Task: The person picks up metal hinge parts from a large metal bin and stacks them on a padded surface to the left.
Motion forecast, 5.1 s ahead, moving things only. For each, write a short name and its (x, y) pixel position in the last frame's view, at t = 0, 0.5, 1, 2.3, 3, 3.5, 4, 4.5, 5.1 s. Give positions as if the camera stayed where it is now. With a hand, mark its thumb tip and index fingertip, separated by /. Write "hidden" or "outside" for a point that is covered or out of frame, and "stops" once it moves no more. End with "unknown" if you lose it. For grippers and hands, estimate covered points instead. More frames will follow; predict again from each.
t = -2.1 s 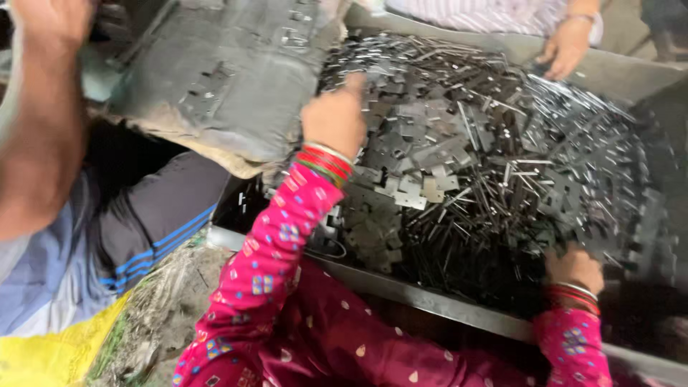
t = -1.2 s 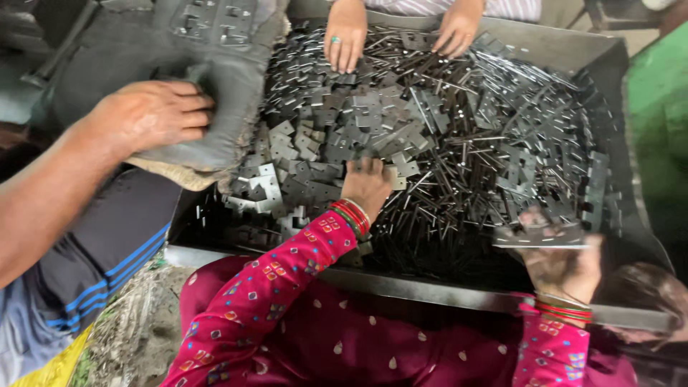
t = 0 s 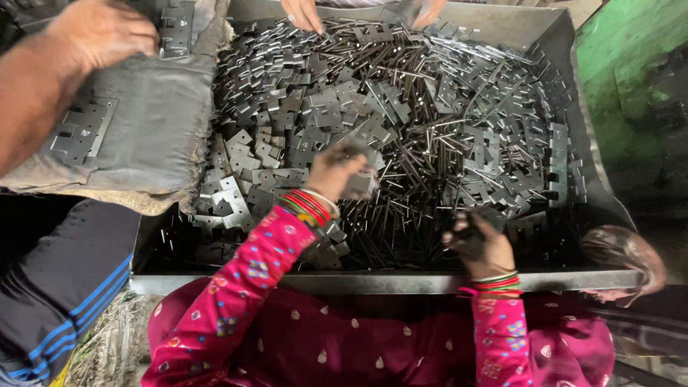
notched steel hinge leaf: (473, 231) (355, 145) (96, 123) (127, 124) hidden hidden hidden hidden hidden
notched steel hinge leaf: (360, 177) (348, 149) (82, 129) (111, 125) hidden hidden hidden hidden hidden
notched steel hinge leaf: hidden hidden (479, 190) (424, 178) (410, 224) (244, 110) (112, 127) (112, 127) hidden
notched steel hinge leaf: hidden hidden hidden (349, 175) (402, 223) (236, 116) (89, 133) (89, 133) hidden
left hand: (360, 160)/(364, 151) (344, 171)/(344, 155) (137, 112)/(107, 86) (359, 157)/(360, 155) (410, 238)/(399, 213) (240, 130)/(232, 111) (314, 185)/(313, 162) (211, 131)/(212, 118) (146, 94)/(126, 90)
right hand: (478, 210)/(471, 207) (452, 201)/(460, 195) (476, 195)/(494, 191) (422, 181)/(434, 174) (425, 210)/(406, 211) (475, 233)/(483, 217) (466, 218)/(477, 206) (419, 234)/(415, 230) (419, 258)/(428, 239)

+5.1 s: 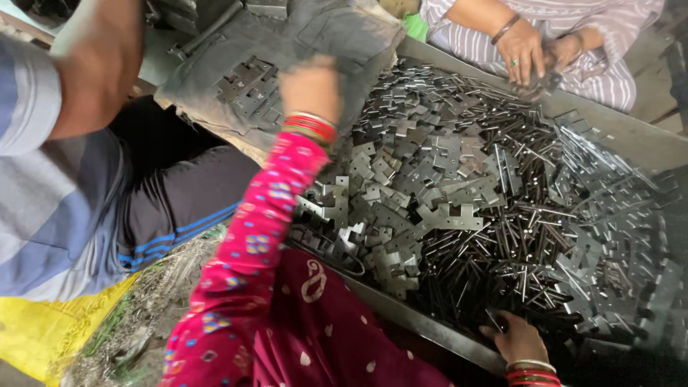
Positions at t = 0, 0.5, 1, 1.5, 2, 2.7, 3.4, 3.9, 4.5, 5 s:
notched steel hinge leaf: hidden (515, 316) (581, 342) (525, 299) (529, 172) (352, 103) (352, 103) (352, 103) (352, 103) hidden
notched steel hinge leaf: hidden (456, 202) (500, 235) (509, 269) (514, 169) (335, 97) (335, 97) (335, 97) (335, 97) hidden
notched steel hinge leaf: hidden hidden hidden hidden hidden (598, 322) (651, 363) (517, 264) (567, 340) (459, 161)
notched steel hinge leaf: hidden hidden hidden hidden hidden hidden (457, 207) (490, 200) (479, 230) (454, 161)
left hand: (334, 83)/(323, 75) (444, 219)/(445, 211) (473, 224)/(482, 208) (489, 270)/(476, 261) (447, 195)/(468, 164) (416, 154)/(419, 134) (465, 226)/(476, 206) (480, 201)/(482, 195) (492, 223)/(495, 222) (454, 184)/(463, 166)
right hand: (484, 328)/(499, 315) (486, 317)/(496, 310) (595, 334)/(578, 325) (516, 288)/(498, 277) (570, 325)/(595, 344) (579, 338)/(610, 345) (679, 356)/(660, 336) (515, 274)/(531, 271) (583, 324)/(586, 318) (553, 306)/(575, 309)

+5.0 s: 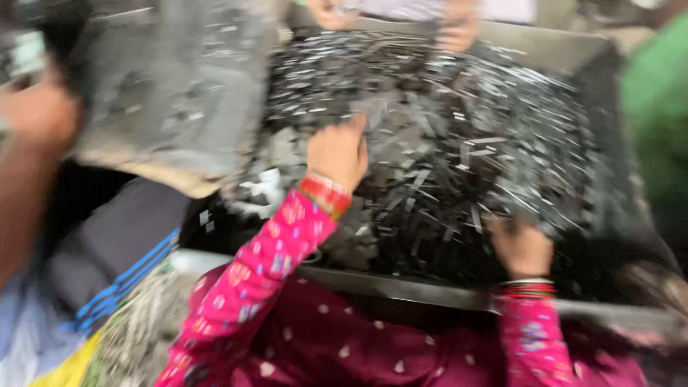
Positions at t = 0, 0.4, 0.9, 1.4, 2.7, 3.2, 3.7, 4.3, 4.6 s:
notched steel hinge leaf: (360, 116) (181, 86) (186, 108) (186, 108) (186, 108) (186, 108) (186, 108) hidden hidden
notched steel hinge leaf: (353, 118) (163, 85) (163, 104) (163, 104) (163, 104) (163, 104) (163, 104) hidden hidden
notched steel hinge leaf: hidden hidden (530, 237) (437, 229) (426, 224) (259, 45) (180, 71) stops
notched steel hinge leaf: hidden hidden hidden hidden hidden hidden (521, 221) (578, 247) (467, 212)
left hand: (360, 142)/(361, 121) (157, 97)/(145, 75) (375, 177)/(373, 170) (365, 199)/(365, 192) (409, 222)/(414, 205) (242, 72)/(237, 54) (276, 81)/(268, 59) (379, 243)/(380, 238) (378, 248)/(389, 221)
right hand: (492, 221)/(512, 217) (517, 254)/(528, 240) (547, 232)/(541, 227) (425, 233)/(423, 230) (441, 222)/(431, 217) (520, 229)/(555, 241) (525, 229)/(559, 242) (612, 241)/(580, 223) (462, 209)/(454, 218)

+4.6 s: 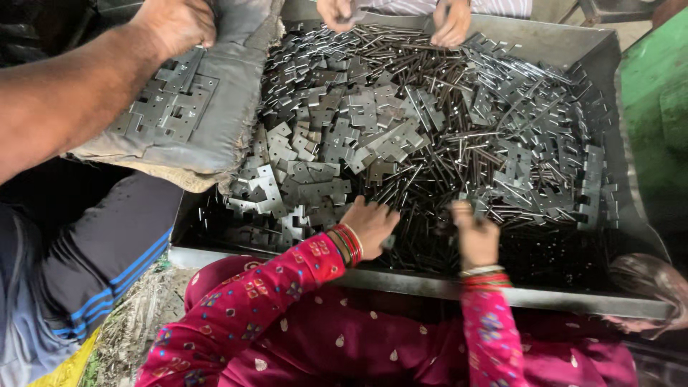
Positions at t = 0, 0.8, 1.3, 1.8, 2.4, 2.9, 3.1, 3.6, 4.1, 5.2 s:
bent U-shaped wire rake: (284, 259) (284, 259) (284, 259) (284, 259) (284, 259) hidden hidden hidden hidden (505, 134)
notched steel hinge leaf: (464, 210) (462, 238) (419, 247) (413, 256) (413, 256) (417, 256) (416, 254) (423, 255) (426, 251) hidden
notched steel hinge leaf: (385, 236) (389, 191) (394, 205) (248, 61) (201, 84) hidden hidden hidden hidden hidden
left hand: (376, 246)/(387, 219) (395, 178)/(398, 178) (384, 204)/(393, 192) (249, 83)/(243, 63) (318, 144)/(307, 139) (323, 260)/(328, 235) (323, 255)/(321, 238) (326, 142)/(324, 135) (384, 133)/(376, 135) (417, 241)/(401, 242)
right hand: (459, 207)/(452, 216) (470, 220)/(457, 214) (431, 227)/(422, 221) (402, 251)/(413, 242) (403, 248)/(412, 243) (409, 247)/(416, 245) (410, 247)/(417, 245) (416, 245)/(423, 245) (419, 246)/(410, 237) (509, 156)/(513, 161)

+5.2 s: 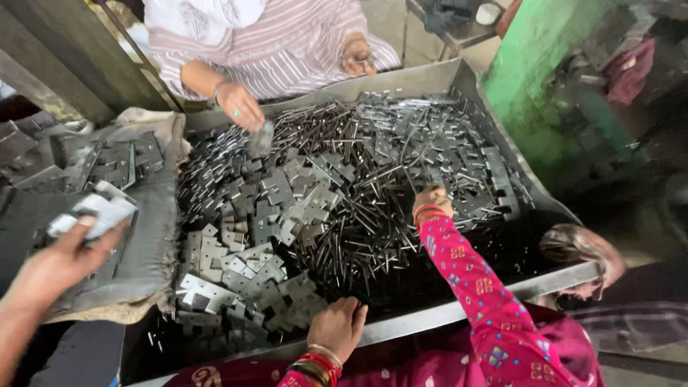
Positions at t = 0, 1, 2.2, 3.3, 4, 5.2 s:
bent U-shaped wire rake: (413, 177) (441, 216) (407, 192) (421, 234) (422, 216) (407, 213)
right hand: (427, 192)/(434, 195) (457, 236)/(476, 209) (426, 212)/(432, 202) (463, 271)/(466, 232) (438, 238)/(446, 211) (427, 223)/(438, 199)

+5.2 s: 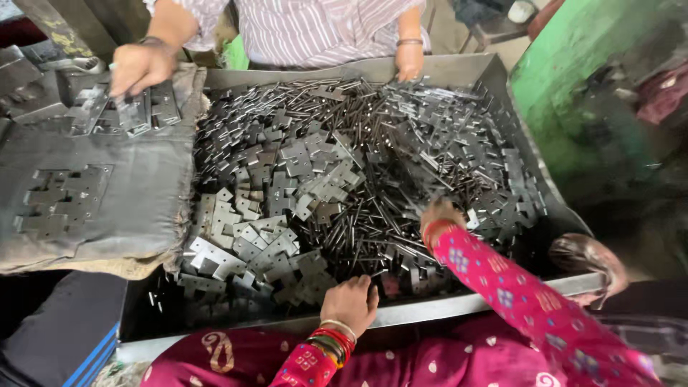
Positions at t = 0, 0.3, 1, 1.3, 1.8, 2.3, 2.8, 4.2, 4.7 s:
bent U-shaped wire rake: (419, 199) (428, 229) (428, 259) (411, 242) (439, 210) (489, 205) (414, 224) (381, 237) (369, 207)
left hand: (376, 284)/(366, 283) (382, 289)/(371, 291) (386, 281)/(378, 274) (396, 276)/(400, 272) (421, 236)/(426, 216) (476, 208)/(468, 198) (372, 229)/(392, 210) (338, 235)/(362, 216) (312, 245)/(332, 205)
right hand: (437, 211)/(450, 188) (450, 262)/(466, 235) (427, 288)/(442, 272) (415, 247)/(415, 250) (501, 242)/(509, 244) (525, 254)/(539, 246) (514, 246)/(528, 239) (474, 272)/(472, 255) (475, 259)/(477, 250)

